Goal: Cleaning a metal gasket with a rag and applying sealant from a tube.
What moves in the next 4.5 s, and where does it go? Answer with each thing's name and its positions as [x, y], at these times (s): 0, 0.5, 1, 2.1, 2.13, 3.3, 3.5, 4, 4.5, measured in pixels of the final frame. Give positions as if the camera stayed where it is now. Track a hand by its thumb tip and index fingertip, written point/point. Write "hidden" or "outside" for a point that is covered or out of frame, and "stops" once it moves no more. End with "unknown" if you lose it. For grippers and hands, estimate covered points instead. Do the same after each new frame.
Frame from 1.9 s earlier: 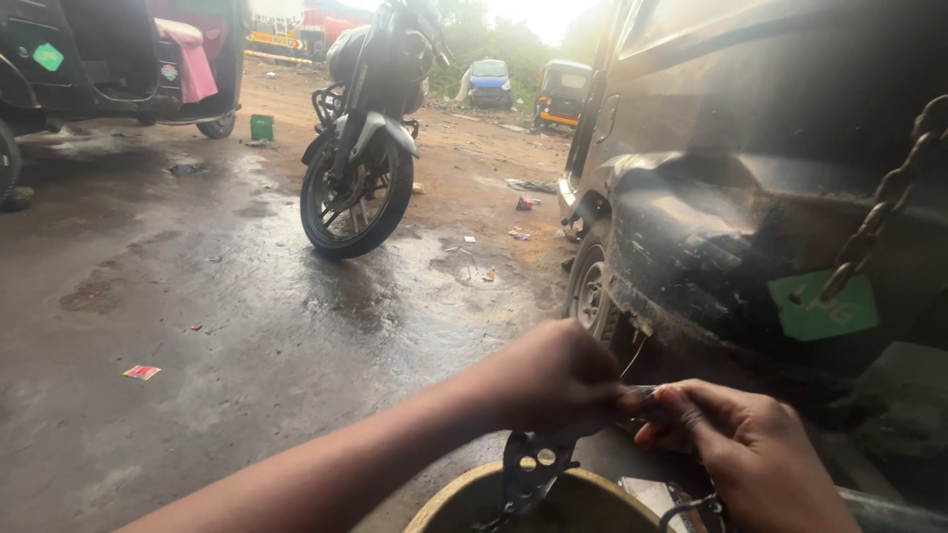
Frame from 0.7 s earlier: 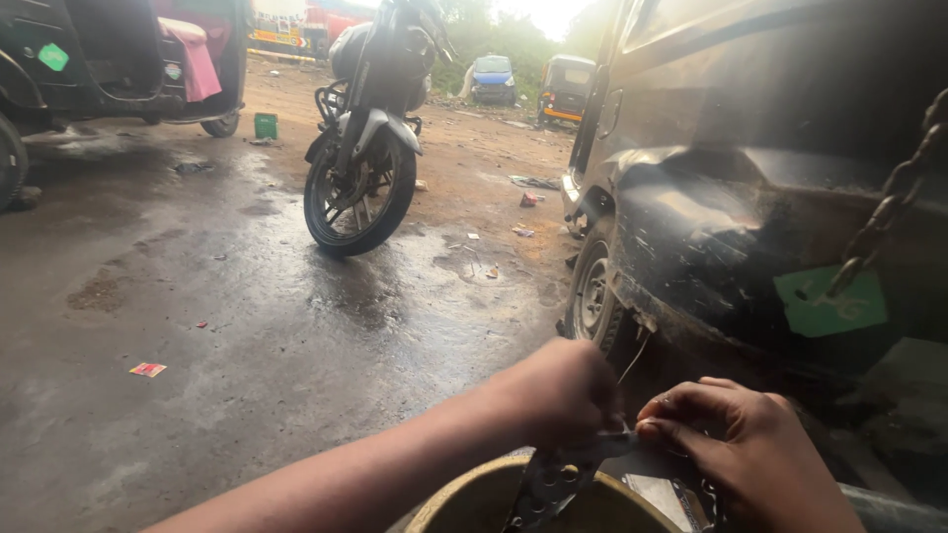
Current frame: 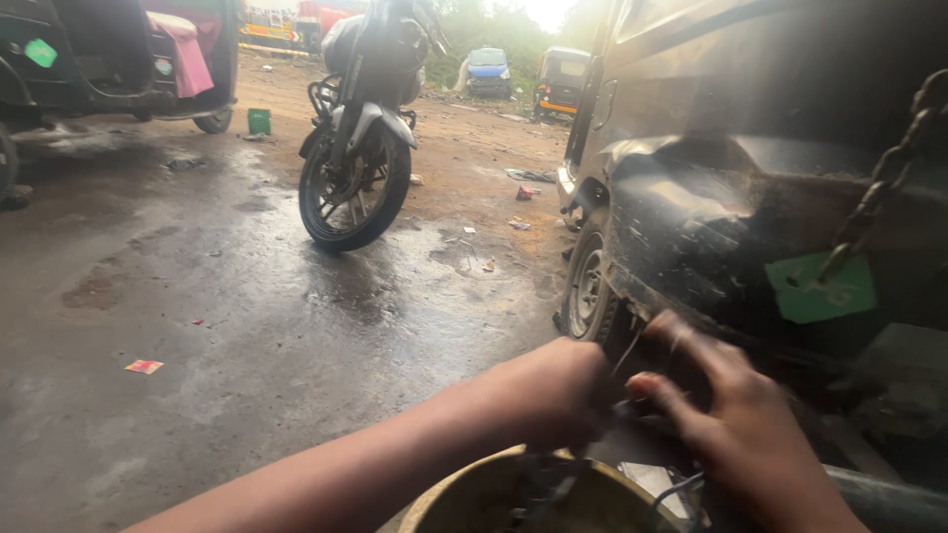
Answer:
thin dark metal gasket with holes: [585, 444] [622, 428] [628, 448] [636, 420] [636, 421] [639, 400] [645, 392] [646, 392] [646, 365]
left hand: [603, 432]/[601, 434] [603, 412]/[580, 417] [630, 432]/[605, 419] [663, 436]/[619, 430] [666, 428]/[614, 428] [618, 355]/[616, 367] [621, 386]/[621, 369] [628, 343]/[619, 368] [644, 402]/[613, 358]
right hand: [645, 379]/[665, 349] [619, 408]/[601, 412] [663, 378]/[644, 398] [679, 383]/[661, 385] [679, 382]/[662, 382] [674, 375]/[631, 377] [681, 390]/[636, 385] [680, 384]/[663, 400] [668, 382]/[649, 402]

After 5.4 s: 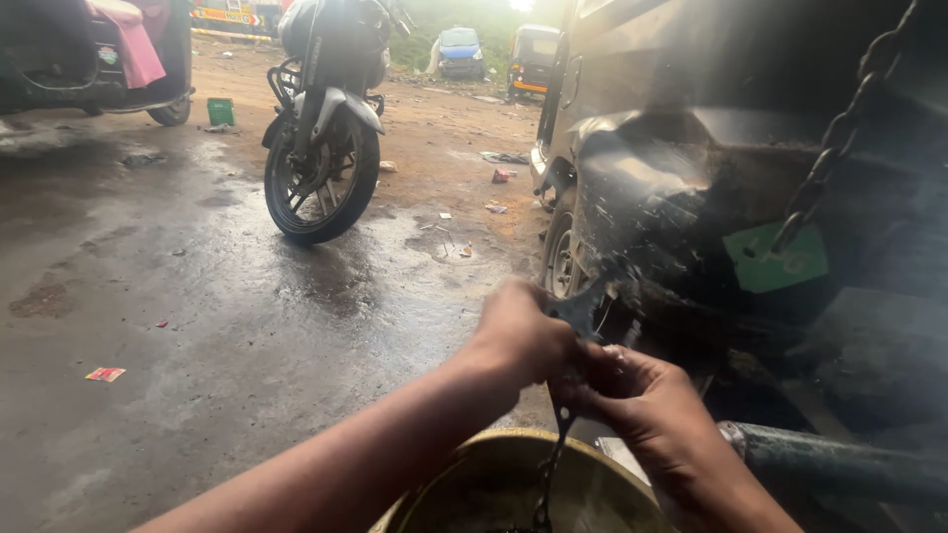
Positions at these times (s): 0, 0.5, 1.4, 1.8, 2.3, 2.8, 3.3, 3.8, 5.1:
thin dark metal gasket with holes: [570, 355] [566, 376] [601, 344] [594, 348] [568, 385] [568, 383] [592, 388] [600, 364] [566, 360]
left hand: [592, 349]/[573, 337] [567, 335]/[543, 316] [605, 321]/[601, 326] [605, 314]/[566, 267] [578, 372]/[595, 360] [583, 376]/[544, 365] [571, 397]/[572, 389] [565, 341]/[556, 343] [536, 354]/[531, 352]
right hand: [568, 389]/[562, 362] [576, 348]/[557, 383] [613, 334]/[593, 352] [597, 355]/[591, 336] [608, 393]/[583, 409] [609, 407]/[623, 376] [632, 351]/[623, 347] [619, 373]/[604, 385] [654, 307]/[598, 323]

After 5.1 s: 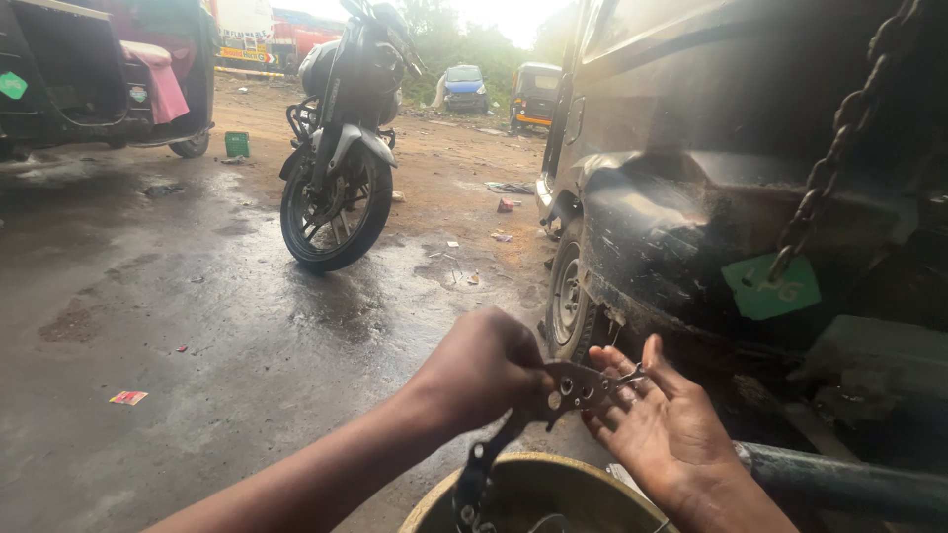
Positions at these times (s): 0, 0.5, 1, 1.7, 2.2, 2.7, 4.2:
thin dark metal gasket with holes: [573, 389] [576, 385] [577, 386] [589, 394] [535, 385] [557, 405] [559, 409]
left hand: [545, 384]/[540, 382] [549, 370]/[542, 372] [552, 365]/[542, 364] [569, 380]/[557, 383] [550, 329]/[547, 345] [584, 349]/[542, 362] [582, 359]/[541, 363]
right hand: [655, 339]/[603, 353] [685, 365]/[631, 364] [641, 367]/[622, 373] [655, 371]/[574, 400] [534, 437]/[517, 427] [572, 401]/[554, 435] [582, 383]/[573, 413]

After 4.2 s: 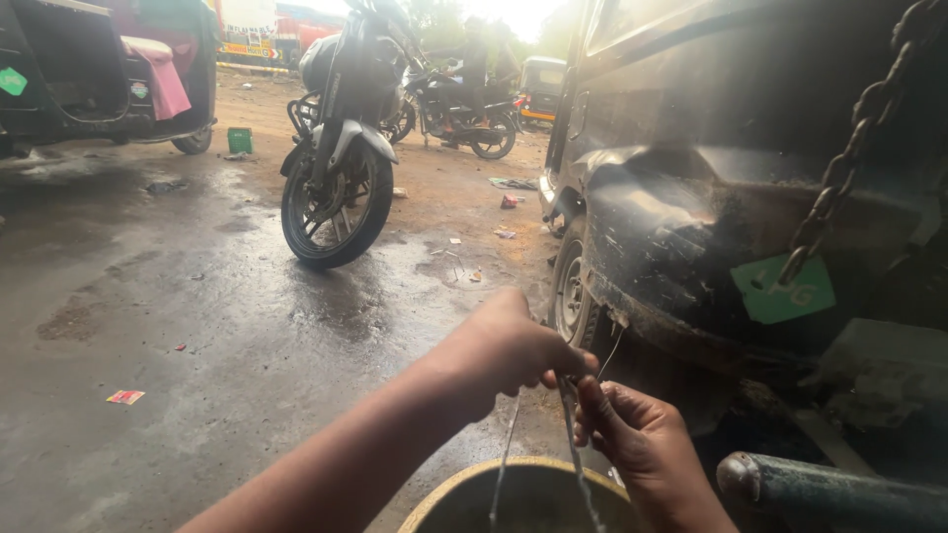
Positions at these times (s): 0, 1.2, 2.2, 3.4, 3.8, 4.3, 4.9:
thin dark metal gasket with holes: [563, 415] [634, 391] [636, 339] [588, 378] [561, 381] [576, 387] [582, 382]
left hand: [588, 363]/[544, 366] [608, 363]/[603, 360] [628, 347]/[621, 331] [595, 348]/[589, 341] [571, 357]/[545, 365] [583, 384]/[555, 372] [585, 374]/[566, 378]
right hand: [588, 387]/[578, 418] [625, 410]/[599, 413] [664, 348]/[657, 337] [620, 350]/[608, 353] [588, 357]/[567, 360] [602, 371]/[587, 377] [627, 363]/[593, 376]

